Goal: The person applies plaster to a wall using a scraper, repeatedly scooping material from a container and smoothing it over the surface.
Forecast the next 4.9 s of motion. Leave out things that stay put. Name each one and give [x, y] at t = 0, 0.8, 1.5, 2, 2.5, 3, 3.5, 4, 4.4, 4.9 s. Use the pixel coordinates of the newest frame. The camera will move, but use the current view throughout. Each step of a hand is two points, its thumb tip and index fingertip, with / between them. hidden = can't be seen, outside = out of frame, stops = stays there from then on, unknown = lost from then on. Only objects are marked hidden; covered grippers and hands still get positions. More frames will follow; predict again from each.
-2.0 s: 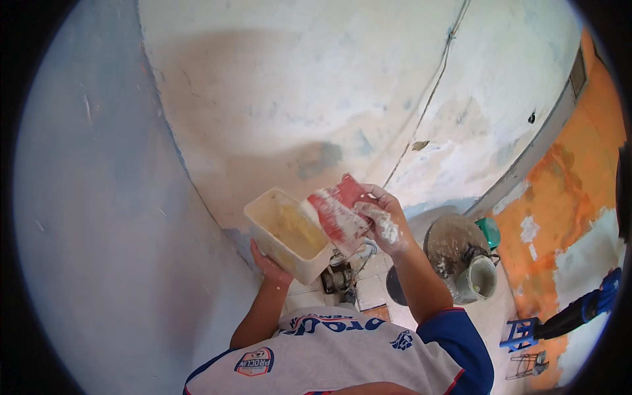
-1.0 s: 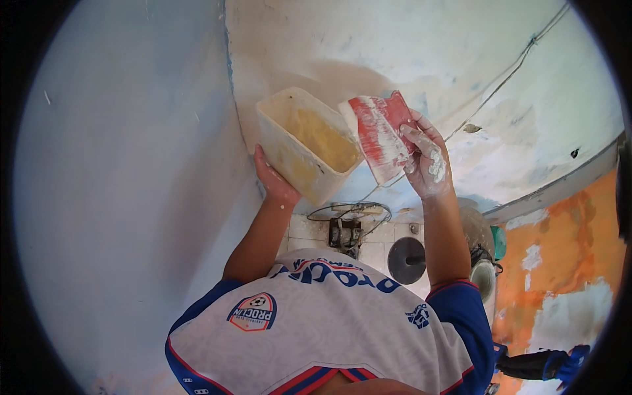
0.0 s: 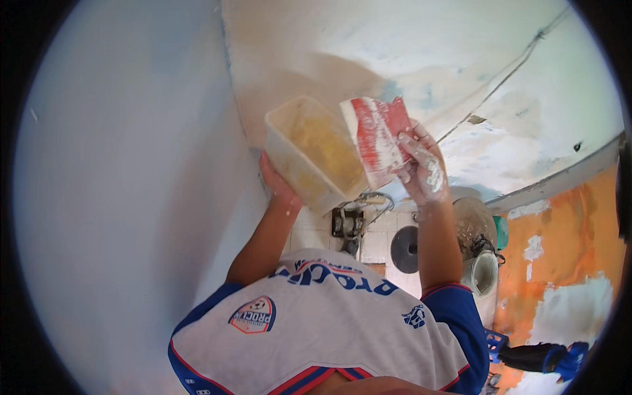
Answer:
translucent plastic plaster tub: [314, 153] [318, 153] [311, 163] [304, 179] [299, 177] [299, 179] [305, 176] [337, 178] [357, 180] [357, 183]
red plastic scraper: [377, 138] [544, 17] outside [452, 29] [457, 33] outside hidden outside [481, 18] [448, 31]
left hand: [261, 152]/[290, 130] [268, 150]/[294, 131] [265, 159]/[290, 142] [264, 183]/[289, 166] [265, 179]/[288, 161] [265, 183]/[288, 165] [276, 189]/[297, 166] [312, 190]/[326, 165] [333, 193]/[343, 166] [336, 194]/[346, 169]
right hand: [402, 138]/[396, 120] [543, 29]/[541, 16] [512, 25]/[514, 3] [465, 50]/[460, 26] [471, 48]/[470, 29] [512, 20]/[521, 9] unknown

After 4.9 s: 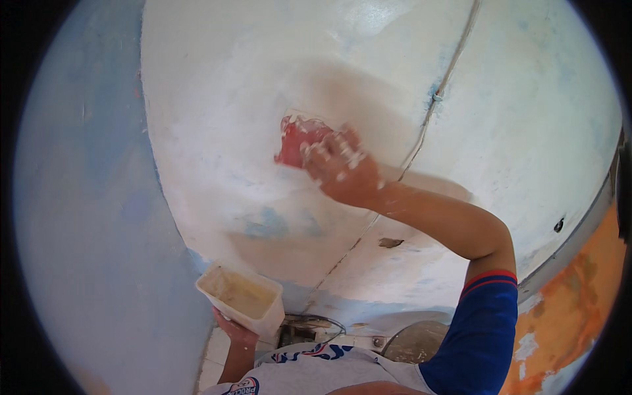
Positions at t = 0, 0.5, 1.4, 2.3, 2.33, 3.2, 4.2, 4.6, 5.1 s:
translucent plastic plaster tub: [241, 299] [237, 297] [206, 281] [202, 270] [202, 270] [210, 269] [200, 273] [200, 269] [207, 273]
red plastic scraper: [303, 141] [306, 173] [403, 28] [308, 156] [298, 163] [446, 14] [315, 160] [263, 205] [268, 177]
left hand: [216, 302]/[232, 283] [207, 301]/[225, 284] [178, 275]/[204, 272] unknown
right hand: [327, 159]/[316, 145] [323, 185]/[305, 168] [416, 68]/[409, 34] [333, 169]/[317, 141] [330, 175]/[312, 148] [444, 52]/[450, 41] [319, 196]/[313, 167] [281, 220]/[269, 196] [280, 203]/[273, 168]

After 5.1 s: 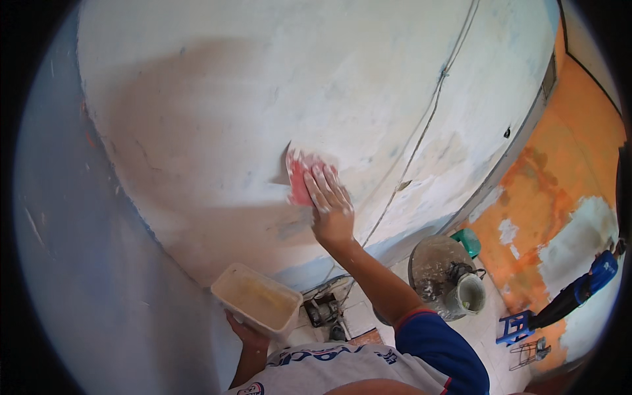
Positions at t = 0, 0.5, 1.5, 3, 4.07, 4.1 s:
translucent plastic plaster tub: [257, 300] [254, 307] [249, 301] [245, 310] [253, 314] [253, 315]
red plastic scraper: [308, 176] [312, 184] [397, 50] [390, 131] [341, 124] [325, 146]
left hand: [227, 312]/[245, 293] [225, 315]/[243, 297] [220, 315]/[238, 294] [215, 321]/[233, 300] [225, 323]/[243, 306] [225, 324]/[243, 306]
right hand: [327, 195]/[317, 166] [336, 196]/[324, 172] [403, 91]/[404, 81] [373, 157]/[371, 133] [346, 152]/[344, 121] [337, 168]/[330, 140]

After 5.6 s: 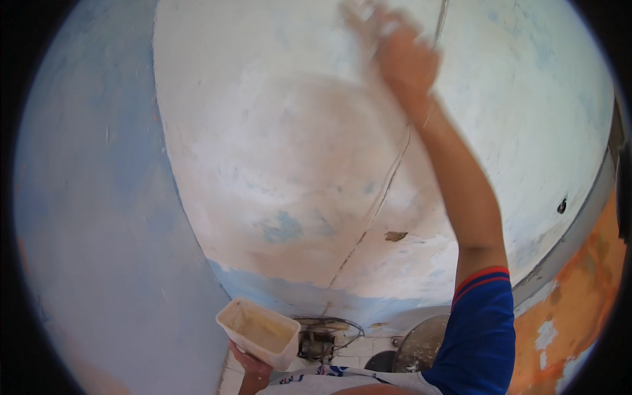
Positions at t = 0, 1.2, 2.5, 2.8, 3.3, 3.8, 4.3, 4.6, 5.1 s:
translucent plastic plaster tub: [259, 333] [238, 292] [230, 277] [226, 275] [253, 263] hidden hidden hidden hidden
red plastic scraper: [367, 18] [308, 143] [351, 33] [309, 124] [310, 239] [312, 300] [328, 309] [315, 313] [298, 330]
left hand: [228, 339]/[245, 320] [206, 288]/[228, 280] [203, 267]/[228, 266] [198, 266]/[223, 264] [223, 248]/[248, 243] unknown
right hand: [380, 38]/[374, 18] [332, 160]/[319, 146] [357, 65]/[353, 49] [329, 155]/[326, 138] [315, 260]/[336, 244] [331, 321]/[331, 308] [348, 326]/[342, 306] [338, 323]/[330, 307] [324, 330]/[315, 318]

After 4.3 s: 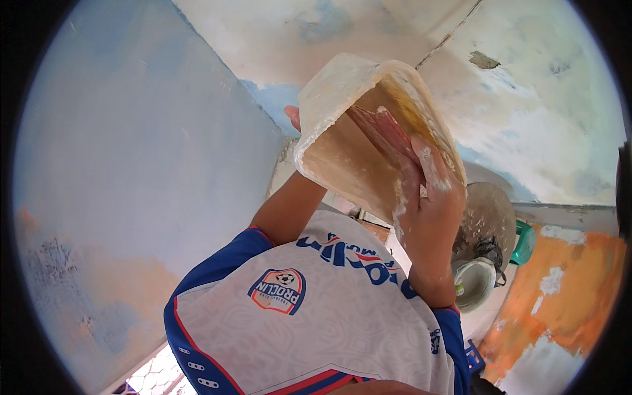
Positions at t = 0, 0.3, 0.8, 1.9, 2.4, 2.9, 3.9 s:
translucent plastic plaster tub: hidden hidden hidden [247, 115] [237, 105] [239, 109] [231, 114]
red plastic scraper: [387, 136] [366, 141] [335, 167] hidden outside outside hidden
right hand: [412, 172]/[411, 137] [398, 164]/[391, 135] [376, 173]/[364, 150] unknown

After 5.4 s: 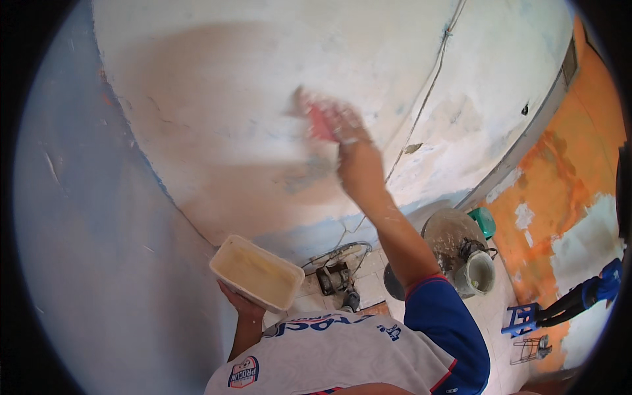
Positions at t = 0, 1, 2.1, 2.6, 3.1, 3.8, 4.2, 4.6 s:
translucent plastic plaster tub: [257, 274] [247, 270] [263, 261] [256, 263] [272, 259] [296, 253] [305, 262] [316, 273]
red plastic scraper: [326, 117] [393, 39] [316, 106] [303, 129] [311, 123] [338, 112] outside [350, 53]
right hand: [352, 135]/[337, 98] [386, 81]/[389, 46] [342, 121]/[331, 103] [344, 125]/[333, 115] [347, 124]/[335, 113] [368, 108]/[355, 98] [413, 6]/outside [388, 64]/[378, 56]

